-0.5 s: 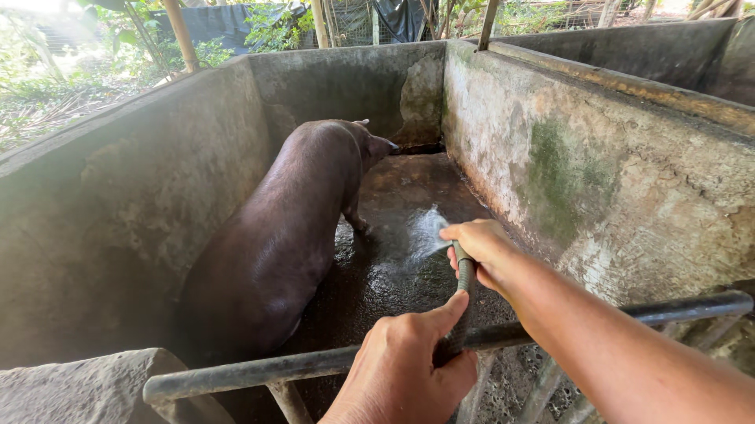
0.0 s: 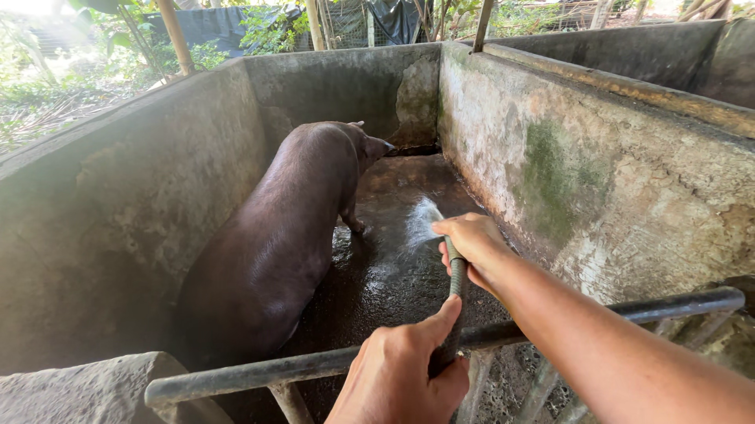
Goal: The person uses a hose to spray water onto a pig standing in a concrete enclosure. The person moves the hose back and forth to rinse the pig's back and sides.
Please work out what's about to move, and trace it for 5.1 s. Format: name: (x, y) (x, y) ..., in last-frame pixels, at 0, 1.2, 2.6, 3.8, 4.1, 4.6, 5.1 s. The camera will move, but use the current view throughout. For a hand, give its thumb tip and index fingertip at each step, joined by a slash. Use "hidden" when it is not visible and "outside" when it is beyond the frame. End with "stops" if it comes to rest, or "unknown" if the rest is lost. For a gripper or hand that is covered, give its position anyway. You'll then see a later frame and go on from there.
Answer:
green garden hose: (458, 278) (407, 233) (344, 285) (340, 298) (352, 297) (381, 282) (395, 272)
left hand: (457, 368)/(448, 296) (420, 331)/(402, 262) (375, 387)/(351, 311) (371, 400)/(349, 319) (383, 398)/(359, 323) (406, 388)/(387, 309) (413, 379)/(397, 301)
right hand: (435, 228)/(440, 231) (370, 162)/(379, 163) (290, 227)/(300, 226) (271, 254)/(279, 253) (282, 259)/(290, 257) (323, 227)/(330, 227) (344, 205)/(353, 204)

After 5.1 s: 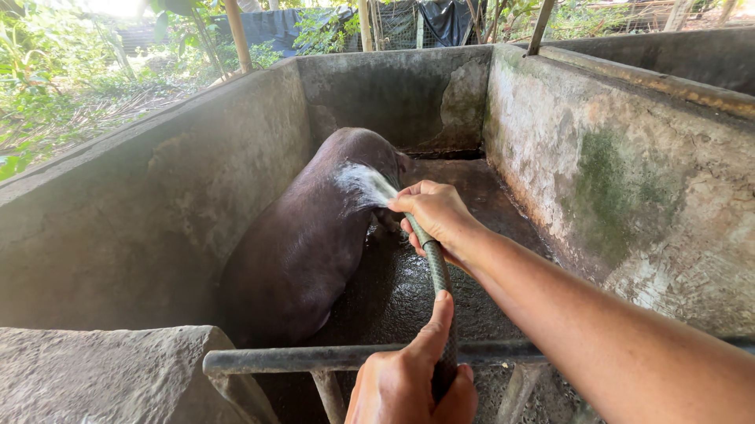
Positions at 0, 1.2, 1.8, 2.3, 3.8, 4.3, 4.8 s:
green garden hose: (439, 272) (440, 261) (437, 254) (437, 253) (425, 237) (406, 241) (394, 259)
left hand: (453, 379)/(440, 301) (454, 364)/(440, 285) (453, 356)/(436, 281) (449, 358)/(434, 275) (443, 339)/(424, 263) (426, 341)/(406, 266) (417, 360)/(396, 280)
right hand: (391, 202)/(399, 202) (393, 191)/(400, 190) (393, 184)/(401, 183) (396, 180)/(404, 180) (379, 161)/(386, 161) (360, 168)/(369, 168) (345, 192)/(354, 191)

